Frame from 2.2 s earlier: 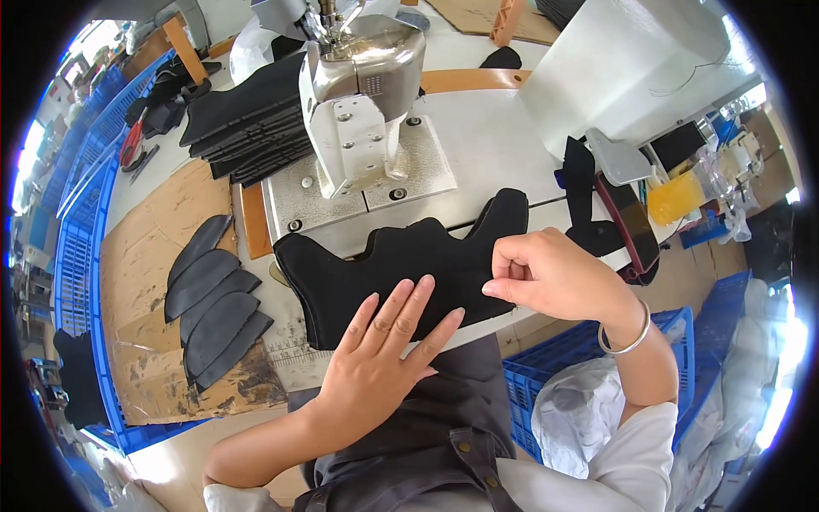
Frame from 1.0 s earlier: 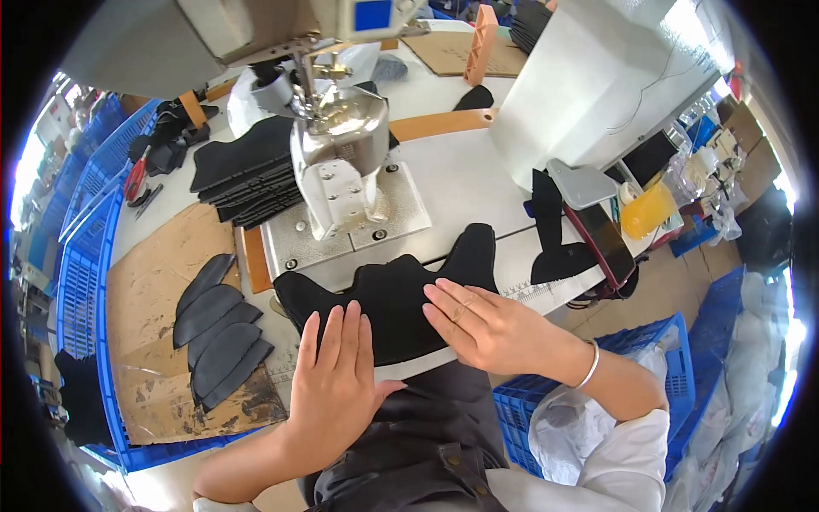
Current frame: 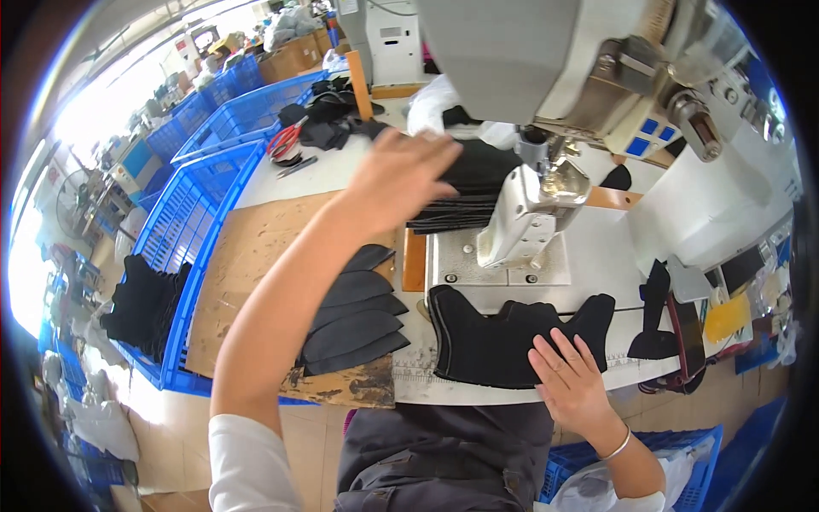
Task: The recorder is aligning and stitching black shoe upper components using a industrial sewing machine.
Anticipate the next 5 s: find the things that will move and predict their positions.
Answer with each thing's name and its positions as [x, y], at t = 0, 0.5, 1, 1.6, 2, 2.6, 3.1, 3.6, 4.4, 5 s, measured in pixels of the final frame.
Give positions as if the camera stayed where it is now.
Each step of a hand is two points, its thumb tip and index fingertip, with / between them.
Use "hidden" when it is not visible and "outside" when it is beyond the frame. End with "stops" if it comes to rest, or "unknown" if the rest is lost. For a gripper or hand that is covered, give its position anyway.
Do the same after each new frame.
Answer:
black leaf-shaped patch: [352, 335] [352, 335] [350, 331] [361, 338] [328, 306] [212, 320] [339, 308] [216, 287] [521, 355] [531, 359]
black leaf-shaped patch: [358, 356] hidden hidden hidden [319, 343] [237, 338] [373, 349] [377, 338] [397, 362] [397, 362]
left hand: [440, 183]/[445, 141] [404, 331]/[381, 310] [399, 324]/[383, 306] [377, 302]/[365, 306] [308, 281]/[307, 291] [177, 312]/[190, 315] [279, 283]/[297, 294] [164, 285]/[176, 270] [489, 350]/[471, 344] [521, 371]/[497, 358]
right hand: [540, 390]/[533, 354] [468, 367]/[453, 338] [421, 320]/[397, 283] [391, 327]/[387, 306] [399, 339]/[391, 332] [398, 306]/[371, 284] [397, 348]/[376, 312] [422, 338]/[397, 328] [559, 361]/[563, 355] [551, 368]/[551, 352]

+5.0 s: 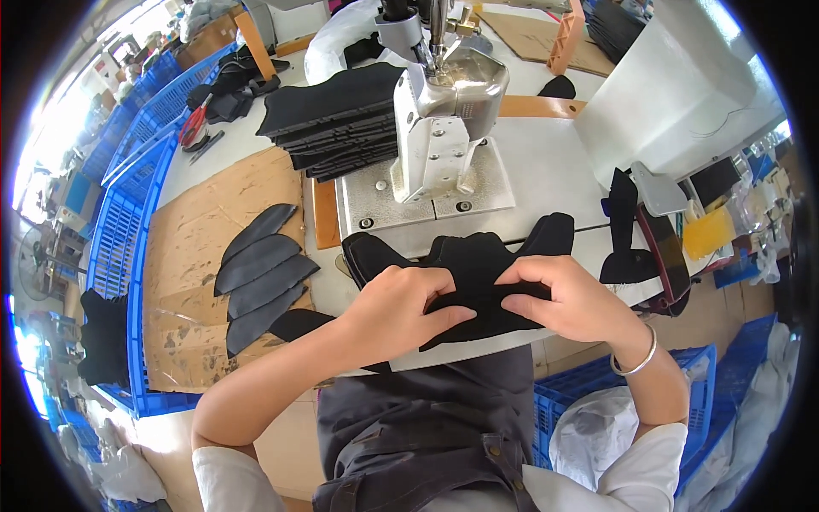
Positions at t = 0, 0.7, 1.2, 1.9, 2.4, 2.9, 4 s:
black leaf-shaped patch: [476, 305] [478, 309] [476, 310] [465, 310] [463, 312] [483, 301] [495, 309]
left hand: [469, 320]/[437, 308] [475, 325]/[430, 309] [472, 326]/[431, 310] [442, 318]/[411, 306] [434, 321]/[409, 310] [473, 377]/[477, 302] [467, 375]/[498, 320]
right hand: [505, 311]/[502, 291] [501, 321]/[508, 291] [500, 322]/[507, 291] [496, 331]/[511, 290] [495, 333]/[508, 290] [499, 321]/[513, 288] [533, 308]/[552, 295]

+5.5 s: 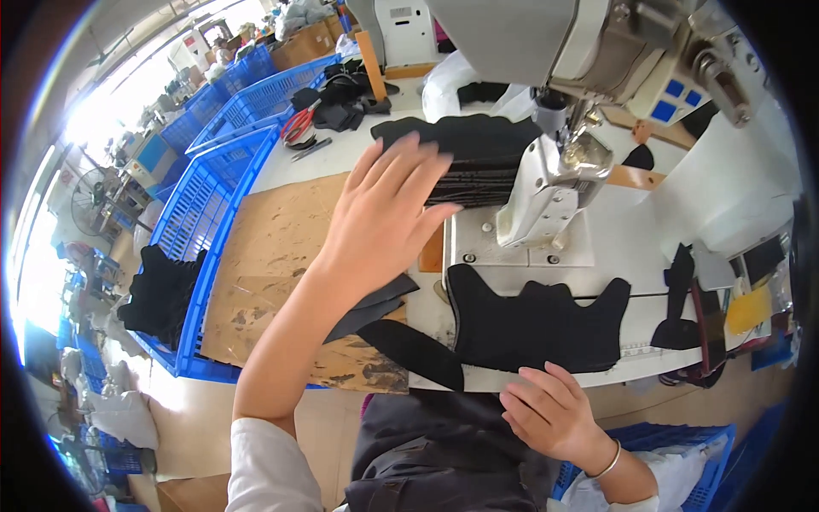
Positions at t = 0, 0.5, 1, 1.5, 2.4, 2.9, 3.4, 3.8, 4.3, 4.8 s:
black leaf-shaped patch: [413, 352] [413, 352] [417, 392] [547, 346] [546, 382] [556, 371] [546, 350] [520, 372] [505, 362] [552, 349]
left hand: [439, 204]/[434, 177] [368, 333]/[369, 310] [373, 357]/[365, 329] [540, 360]/[524, 340] [529, 393]/[513, 364] [554, 394]/[535, 365] [536, 351]/[509, 332] [541, 404]/[516, 378] [522, 400]/[496, 375] [544, 356]/[519, 336]
right hand: [516, 412]/[507, 400] [429, 383]/[444, 341] [429, 408]/[426, 395] [564, 358]/[571, 335] [564, 412]/[565, 382] [565, 393]/[566, 356] [564, 350]/[582, 347] [594, 380]/[597, 317] [607, 413]/[610, 395] [563, 363]/[576, 353]

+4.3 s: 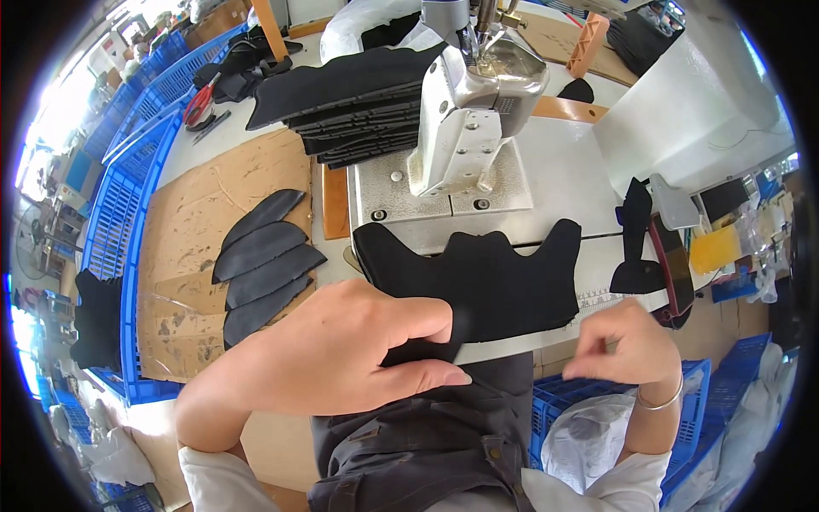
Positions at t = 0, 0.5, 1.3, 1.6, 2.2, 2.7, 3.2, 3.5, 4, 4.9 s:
black leaf-shaped patch: [429, 343] [493, 311] [490, 309] [491, 310] [476, 306] [469, 309] [467, 309] [498, 307] stops
left hand: [461, 385]/[423, 358] [485, 321]/[450, 299] [478, 322]/[441, 297] [477, 324]/[443, 297] [457, 316]/[426, 299] [447, 316]/[422, 303] [430, 326]/[437, 280] [480, 369]/[492, 306] stops
right hand: [570, 375]/[571, 354] [510, 325]/[523, 310] [512, 324]/[525, 298] [512, 326]/[525, 300] [488, 333]/[528, 304] [495, 335]/[535, 304] [489, 332]/[528, 300] [523, 320]/[549, 313] [529, 324]/[542, 323] [547, 299]/[568, 307]

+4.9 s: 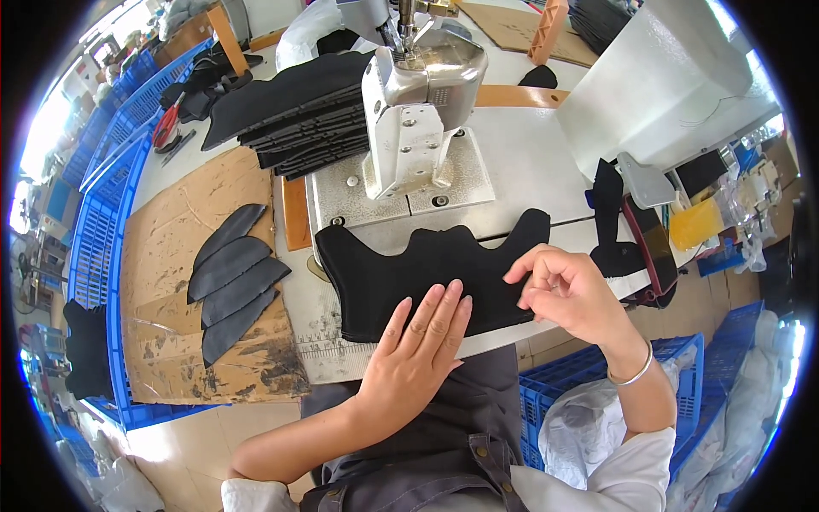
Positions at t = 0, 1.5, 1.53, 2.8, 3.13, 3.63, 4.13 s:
black shoe upper panel: [439, 271] [439, 271] [439, 271] [309, 75] [288, 91] stops
black leaf-shaped patch: [229, 266] [229, 266] [229, 266] [229, 266] [227, 266] [200, 271] [119, 302]
black leaf-shaped patch: [229, 230] [229, 230] [229, 230] [229, 230] [229, 230] [227, 237] [127, 257]
left hand: [453, 365]/[461, 302] [480, 371]/[521, 306] [480, 370]/[520, 305] [299, 101]/[292, 56] [255, 255]/[256, 230] [197, 243]/[196, 240] [107, 267]/[116, 277]
right hand: [516, 291]/[539, 298] [525, 293]/[542, 243] [523, 295]/[540, 244] [494, 355]/[476, 331] [388, 305]/[365, 296] [300, 292]/[267, 284] [280, 276]/[265, 257]

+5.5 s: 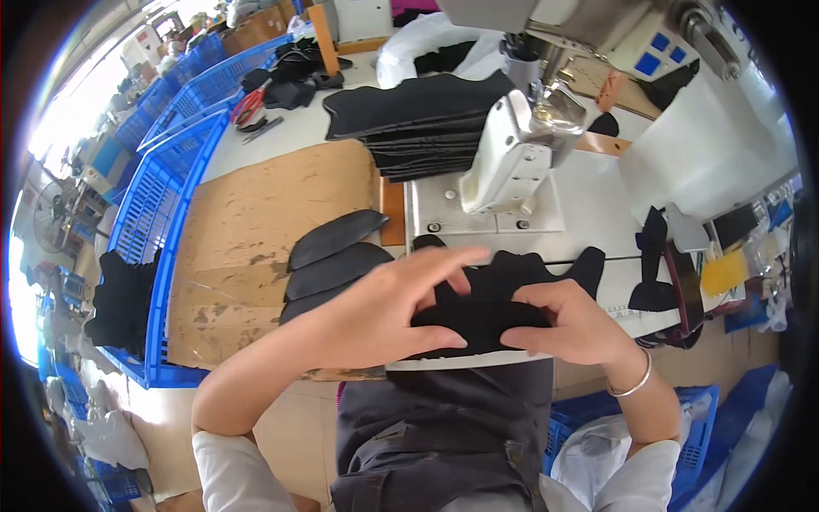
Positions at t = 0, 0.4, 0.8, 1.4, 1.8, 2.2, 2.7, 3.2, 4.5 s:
black leaf-shaped patch: [480, 323] [527, 319] [525, 320] [519, 321] [509, 320] [506, 319] [504, 320] [532, 325] [529, 329]
left hand: [464, 331]/[464, 293] [514, 324]/[488, 310] [512, 334]/[483, 309] [511, 335]/[485, 310] [485, 329]/[458, 314] [485, 329]/[462, 316] [462, 344]/[452, 312] [511, 381]/[525, 307] [502, 384]/[530, 317]
right hand: [493, 343]/[498, 329] [538, 336]/[547, 313] [534, 340]/[548, 313] [528, 344]/[547, 315] [525, 345]/[554, 319] [526, 346]/[552, 312] [525, 345]/[552, 314] [554, 320]/[573, 324] [543, 356]/[545, 296]

